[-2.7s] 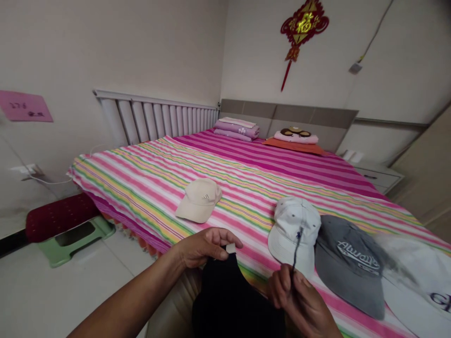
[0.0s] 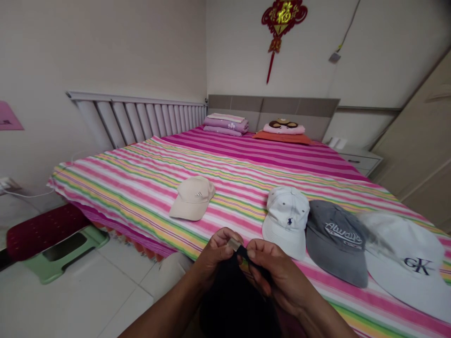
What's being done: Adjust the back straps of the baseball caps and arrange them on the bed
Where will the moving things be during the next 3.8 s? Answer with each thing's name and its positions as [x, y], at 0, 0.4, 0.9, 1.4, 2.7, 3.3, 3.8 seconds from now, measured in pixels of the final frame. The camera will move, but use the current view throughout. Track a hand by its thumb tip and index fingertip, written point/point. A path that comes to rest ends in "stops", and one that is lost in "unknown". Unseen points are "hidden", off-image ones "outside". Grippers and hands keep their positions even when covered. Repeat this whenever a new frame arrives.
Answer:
navy baseball cap: [236, 302] [237, 303] [236, 302] [235, 304] [231, 305] [229, 305] [227, 309]
left hand: [233, 249]/[236, 241] [238, 255]/[239, 245] [237, 256]/[238, 248] [235, 255]/[235, 245] [234, 259]/[234, 247] [219, 243]/[236, 250] [233, 262]/[232, 266]
right hand: [246, 248]/[250, 263] [246, 250]/[250, 264] [247, 259]/[253, 254] [247, 261]/[253, 254] [241, 247]/[246, 255] [240, 259]/[248, 254] [239, 262]/[248, 256]

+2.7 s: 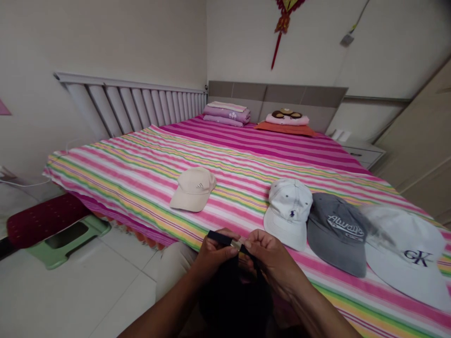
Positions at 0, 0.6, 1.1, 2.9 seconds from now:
navy baseball cap: [235, 296] [232, 297] [230, 300] [262, 236]
left hand: [238, 251]/[237, 240] [223, 236]/[239, 243] [237, 254]/[235, 257] [208, 206]/[214, 209]
right hand: [245, 239]/[250, 247] [244, 251]/[252, 247] [243, 254]/[251, 248] unknown

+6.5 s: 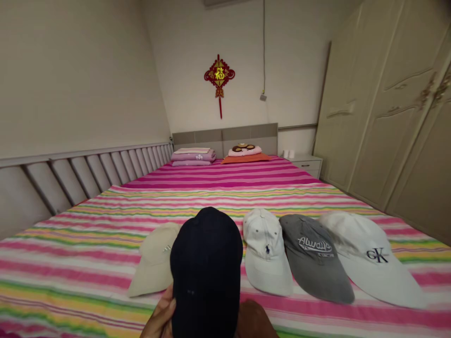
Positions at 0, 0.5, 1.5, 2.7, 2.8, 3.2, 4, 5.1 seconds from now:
navy baseball cap: [207, 268] [218, 239] [226, 241] [224, 246] [216, 252] stops
beige baseball cap: [155, 258] [155, 258] [155, 258] [155, 258] [155, 258] [155, 258] [176, 316] outside
left hand: [179, 305]/[179, 278] [205, 252]/[203, 238] [221, 260]/[207, 244] [226, 283]/[207, 257] [212, 287]/[200, 269] [147, 298]/[149, 297] outside unknown

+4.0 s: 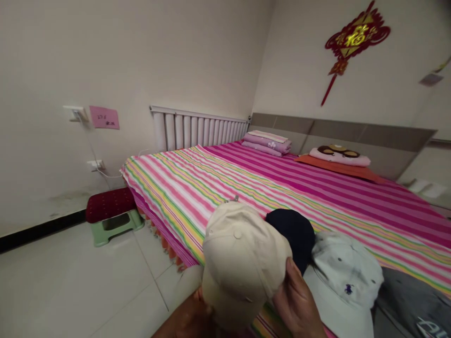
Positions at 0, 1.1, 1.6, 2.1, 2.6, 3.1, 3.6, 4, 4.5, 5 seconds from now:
beige baseball cap: [241, 263] [233, 299] [237, 306] [243, 325] [241, 336] outside outside outside outside outside
right hand: [287, 257]/[272, 244] [287, 284]/[266, 276] [295, 303]/[270, 298] [299, 320]/[283, 310] [307, 328]/[290, 310] [276, 279]/[271, 287] [254, 287]/[254, 279] [269, 274]/[265, 296] [281, 280]/[281, 299] [286, 279]/[286, 294]

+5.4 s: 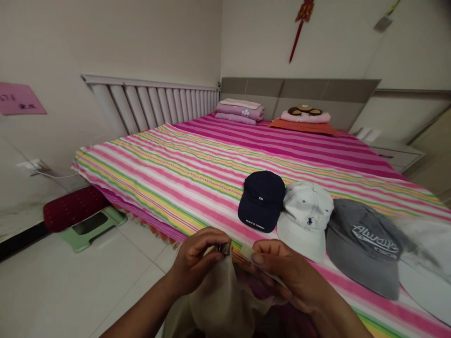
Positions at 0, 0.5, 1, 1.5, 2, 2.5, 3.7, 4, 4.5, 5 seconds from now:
beige baseball cap: [227, 296] [225, 301] [224, 302] [225, 304] [225, 307] [227, 302] [224, 299] stops
left hand: [221, 253]/[230, 240] [223, 255]/[235, 240] [221, 250]/[226, 239] [226, 254]/[222, 234] [228, 254]/[226, 242] [222, 243]/[229, 238] [226, 253]/[227, 243] [225, 252]/[226, 243] [229, 261]/[230, 250] [229, 254]/[234, 249]
right hand: [252, 254]/[255, 271] [242, 254]/[248, 268] [240, 255]/[245, 269] [230, 246]/[238, 261] [234, 244]/[244, 261] [235, 243]/[245, 262] [237, 244]/[243, 254] [235, 254]/[238, 267] [233, 254]/[240, 267] [237, 256]/[244, 266]

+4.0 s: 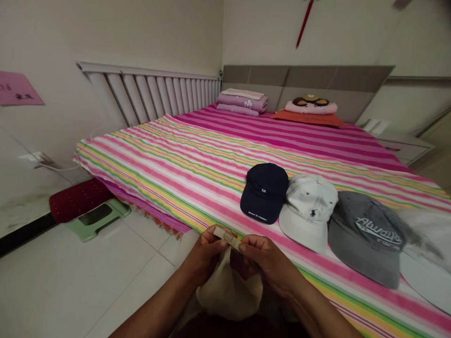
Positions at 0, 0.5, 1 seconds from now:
left hand: [229, 242]/[229, 234] [233, 250]/[234, 240] [232, 244]/[237, 239]

